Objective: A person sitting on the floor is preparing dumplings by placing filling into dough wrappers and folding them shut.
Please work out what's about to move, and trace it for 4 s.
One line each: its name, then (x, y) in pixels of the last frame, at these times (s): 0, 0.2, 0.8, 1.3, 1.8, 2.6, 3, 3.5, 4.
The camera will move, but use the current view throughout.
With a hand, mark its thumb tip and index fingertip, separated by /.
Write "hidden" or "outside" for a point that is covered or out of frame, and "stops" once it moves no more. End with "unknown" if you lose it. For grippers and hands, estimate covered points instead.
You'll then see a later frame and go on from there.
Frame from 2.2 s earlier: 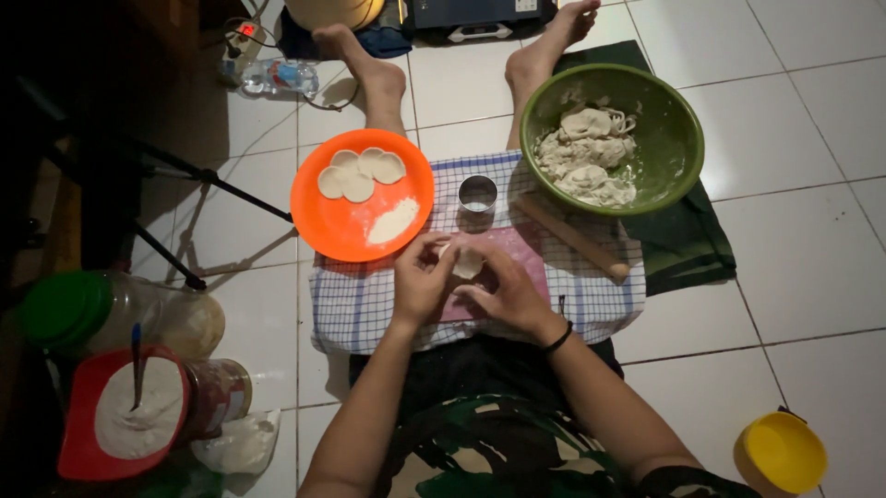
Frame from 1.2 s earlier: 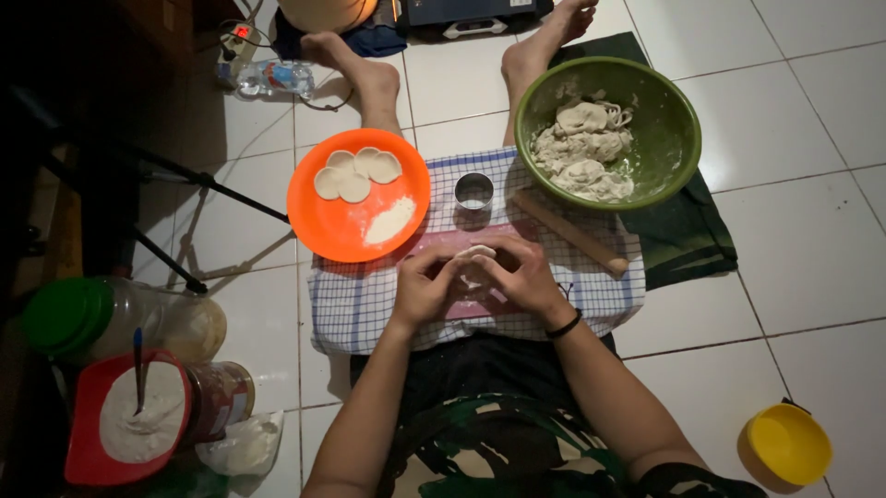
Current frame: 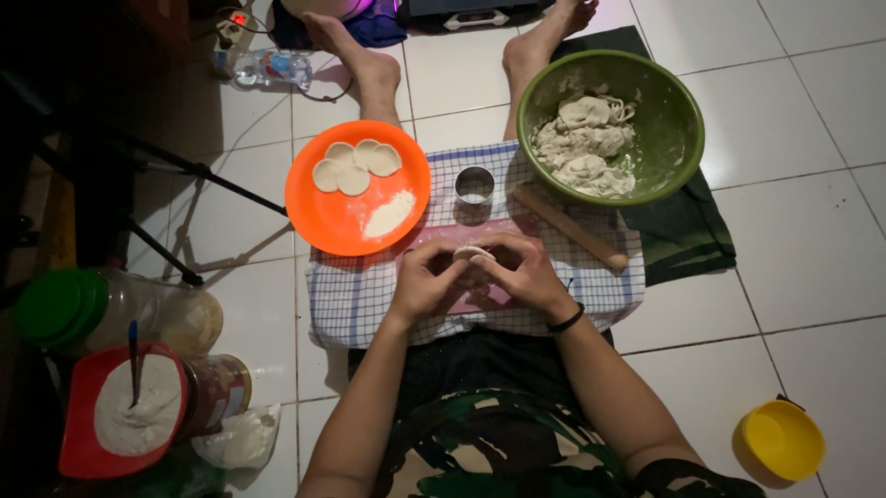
left hand: (469, 266)/(466, 252) (471, 261)/(464, 248) (465, 249)/(461, 240) (469, 253)/(465, 244) (456, 242)/(453, 240) (464, 249)/(462, 247) stops

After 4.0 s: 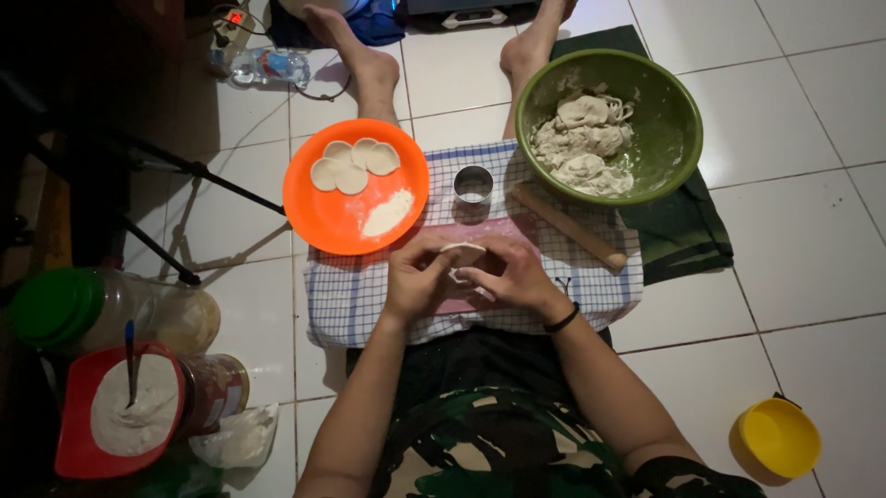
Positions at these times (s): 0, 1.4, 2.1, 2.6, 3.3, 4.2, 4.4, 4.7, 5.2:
left hand: (461, 251)/(457, 247) (465, 253)/(460, 245) (465, 254)/(458, 251) (459, 249)/(453, 240) (460, 246)/(456, 234) (477, 261)/(470, 247) (461, 251)/(453, 245) stops

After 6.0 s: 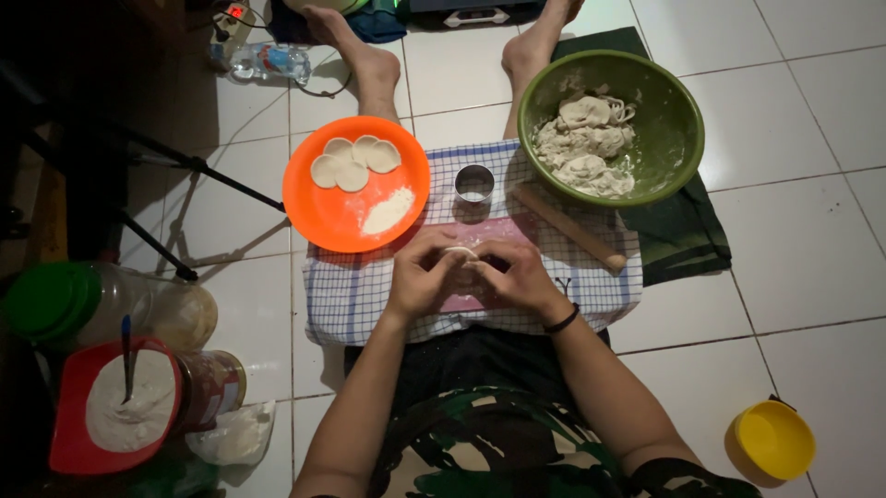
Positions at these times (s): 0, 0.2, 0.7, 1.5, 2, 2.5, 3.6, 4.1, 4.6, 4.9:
round white dough wrapper: (461, 255) (460, 256) (470, 248) (470, 251) (475, 248) (477, 243) (478, 233) (471, 234) (478, 230) (470, 236)
left hand: (468, 255)/(465, 248) (463, 254)/(460, 248) (471, 256)/(468, 249) (466, 253)/(466, 250) (476, 265)/(471, 248) (480, 262)/(475, 245) (467, 237)/(462, 221) (456, 224)/(457, 221) (464, 231)/(462, 221) (461, 232)/(460, 226)
right hand: (471, 265)/(470, 258) (465, 269)/(468, 254) (479, 253)/(478, 246) (469, 255)/(467, 234) (480, 248)/(477, 240) (478, 240)/(475, 234) (479, 238)/(478, 215) (478, 235)/(478, 222) (483, 234)/(483, 224) (471, 246)/(470, 232)

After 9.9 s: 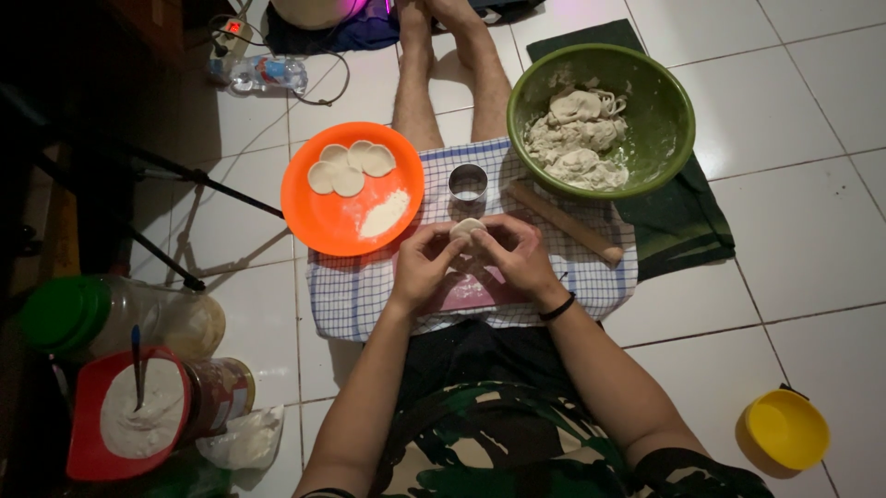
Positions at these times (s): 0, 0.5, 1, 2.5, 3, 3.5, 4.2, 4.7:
left hand: (462, 234)/(458, 221) (461, 234)/(457, 225) (458, 229)/(457, 222) (456, 234)/(452, 231) (447, 220)/(446, 218) (462, 234)/(459, 223) (454, 229)/(451, 220) (454, 228)/(453, 221)

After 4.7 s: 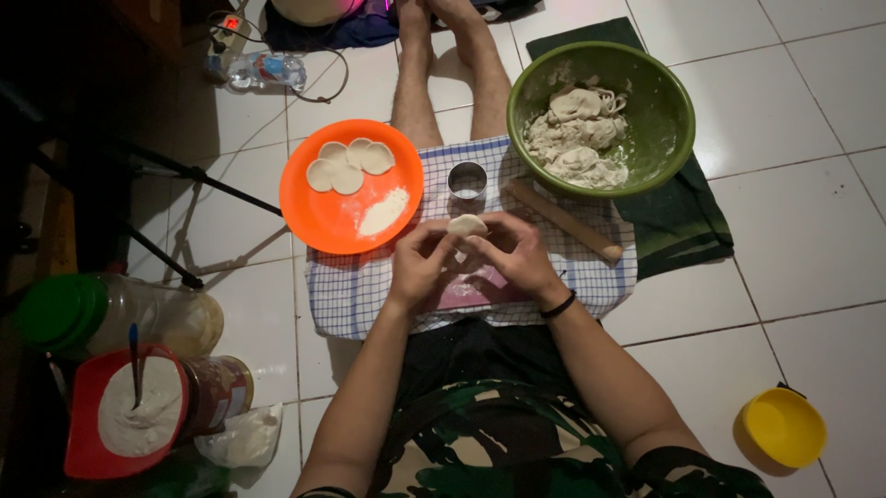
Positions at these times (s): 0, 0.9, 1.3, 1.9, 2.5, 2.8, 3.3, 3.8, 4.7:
left hand: (454, 226)/(454, 219) (465, 240)/(462, 232) (459, 230)/(457, 230) (460, 233)/(456, 220) (457, 235)/(456, 221) (456, 227)/(456, 220) (467, 241)/(465, 225) (456, 227)/(457, 227) (455, 224)/(456, 226)

